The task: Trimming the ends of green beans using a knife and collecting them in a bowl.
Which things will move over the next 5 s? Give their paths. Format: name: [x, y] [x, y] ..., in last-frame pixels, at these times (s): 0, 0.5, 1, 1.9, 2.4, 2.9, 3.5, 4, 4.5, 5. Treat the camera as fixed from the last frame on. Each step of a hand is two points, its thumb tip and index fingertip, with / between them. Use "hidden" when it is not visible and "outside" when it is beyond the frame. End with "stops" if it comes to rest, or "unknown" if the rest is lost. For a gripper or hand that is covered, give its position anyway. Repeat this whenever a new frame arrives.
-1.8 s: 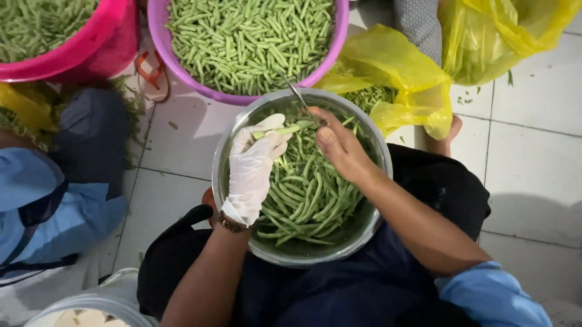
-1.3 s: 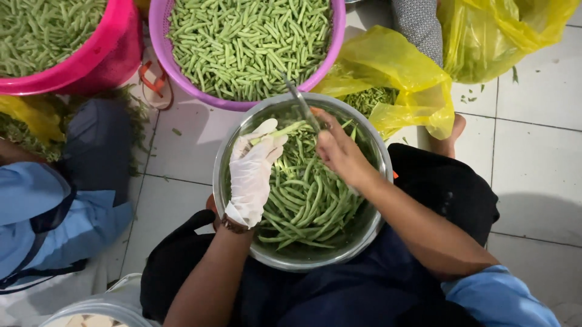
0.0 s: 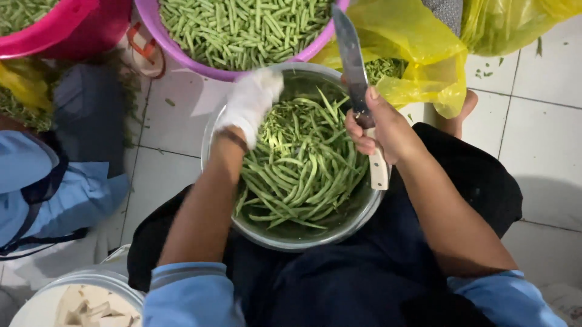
kitchen knife with cream handle: [359, 98] [340, 104] [307, 117] [306, 109] [309, 112] [305, 114] [334, 126] [349, 121] [297, 133] [291, 131]
green bean: hidden hidden [287, 133] [294, 136] [255, 119] [255, 126] hidden hidden hidden hidden
green bean: hidden hidden hidden hidden hidden hidden hidden hidden [271, 142] [283, 141]
left hand: [267, 91]/[272, 75] [285, 108]/[280, 109] [291, 132]/[289, 130] [294, 148]/[291, 135] [261, 115]/[250, 97] [277, 123]/[260, 114] outside [273, 166]/[247, 170] [268, 149]/[268, 140] [285, 149]/[286, 139]
right hand: [370, 87]/[339, 90] [347, 99]/[328, 93] [304, 124]/[296, 111] [302, 116]/[298, 109] [311, 103]/[292, 89] [307, 127]/[289, 98] [341, 108]/[330, 141] [363, 103]/[327, 130] [314, 141]/[298, 124] [293, 129]/[288, 129]

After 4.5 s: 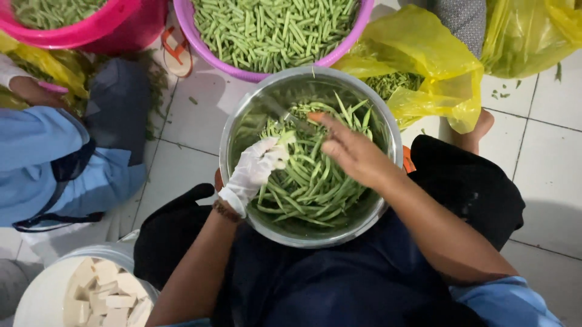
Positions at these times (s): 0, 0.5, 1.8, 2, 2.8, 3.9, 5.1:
kitchen knife with cream handle: [311, 130] [305, 129] [319, 113] [304, 122] [346, 117] [337, 111] [329, 97]
green bean: [285, 141] [297, 139] [270, 113] [288, 117] hidden hidden hidden
green bean: hidden hidden hidden hidden hidden [286, 132] [280, 111]
left hand: [282, 147]/[283, 139] [299, 146]/[300, 137] [259, 116]/[258, 116] [279, 120]/[277, 120] [279, 49]/[313, 63] [289, 133]/[289, 124] [296, 112]/[289, 103]
right hand: [326, 137]/[313, 122] [307, 127]/[303, 128] [324, 116]/[319, 94] [312, 129]/[300, 103] [360, 110]/[335, 133] [347, 115]/[333, 99] [336, 97]/[319, 88]

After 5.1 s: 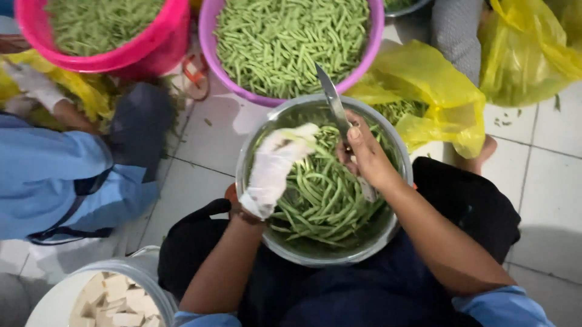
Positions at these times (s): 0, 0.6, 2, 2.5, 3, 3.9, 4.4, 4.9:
kitchen knife with cream handle: [344, 127] [339, 136] [318, 157] [318, 144] [345, 135] [351, 139] [343, 146] [349, 125]
green bean: [298, 139] [314, 151] hidden hidden hidden hidden hidden hidden
green bean: hidden hidden hidden hidden [298, 140] [292, 137] [309, 133] [321, 153]
left hand: [313, 140]/[307, 132] [330, 146]/[320, 140] [322, 156]/[317, 146] [330, 163]/[329, 165] [288, 137]/[278, 135] [270, 138]/[261, 137] [282, 138]/[273, 138] [311, 148]/[301, 145]
right hand: [351, 128]/[333, 118] [351, 124]/[328, 139] [318, 167]/[323, 147] [316, 150]/[323, 146] [355, 140]/[342, 120] [364, 120]/[339, 143] [346, 153]/[336, 123] [356, 119]/[336, 134]

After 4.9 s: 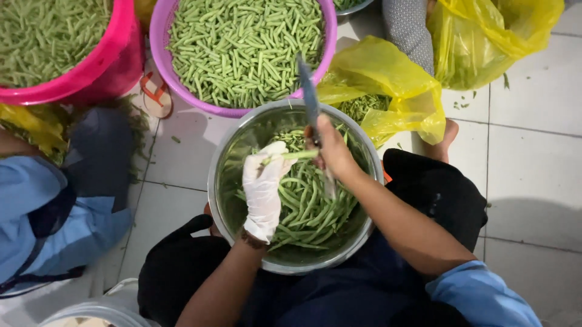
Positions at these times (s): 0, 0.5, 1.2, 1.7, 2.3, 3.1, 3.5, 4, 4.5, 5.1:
kitchen knife with cream handle: [315, 125] [278, 166] [282, 158] [388, 112] [372, 124] [315, 131] [319, 125] [306, 139] [287, 151] [285, 154]
green bean: [291, 156] [274, 168] [287, 179] hidden hidden hidden hidden hidden hidden hidden
green bean: hidden hidden hidden hidden [316, 115] [278, 133] [289, 144] [257, 126] [278, 127] [273, 130]
left hand: [280, 153]/[270, 151] [262, 141]/[272, 141] [276, 150]/[283, 149] [253, 80]/[275, 60] [325, 120]/[322, 117] [269, 130]/[268, 126] [283, 153]/[273, 151] [246, 137]/[247, 132] [266, 134]/[260, 138] [251, 138]/[258, 129]
right hand: [320, 119]/[304, 135] [292, 171]/[275, 144] [291, 152]/[279, 155] [405, 113]/[361, 114] [380, 130]/[361, 112] [329, 141]/[313, 127] [330, 126]/[311, 140] [306, 131]/[292, 123] [280, 162]/[287, 155] [293, 163]/[288, 125]

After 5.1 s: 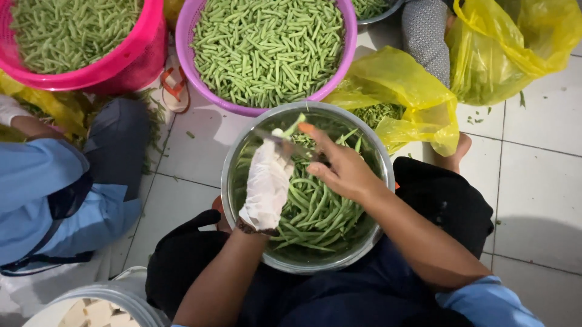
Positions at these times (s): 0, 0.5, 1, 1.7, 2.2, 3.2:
kitchen knife with cream handle: [302, 153] [325, 132] [340, 135] [415, 129] [317, 149] [314, 133]
green bean: [291, 130] [308, 148] hidden hidden hidden hidden
green bean: hidden hidden hidden hidden [292, 159] [274, 148]
left hand: [269, 136]/[276, 128] [299, 146]/[303, 146] [277, 92]/[278, 81] [321, 126]/[315, 127] [301, 165]/[290, 155] [298, 145]/[283, 142]
right hand: [309, 162]/[307, 125] [337, 121]/[314, 137] [352, 124]/[329, 149] [438, 116]/[396, 161] [324, 158]/[321, 129] [325, 145]/[311, 124]

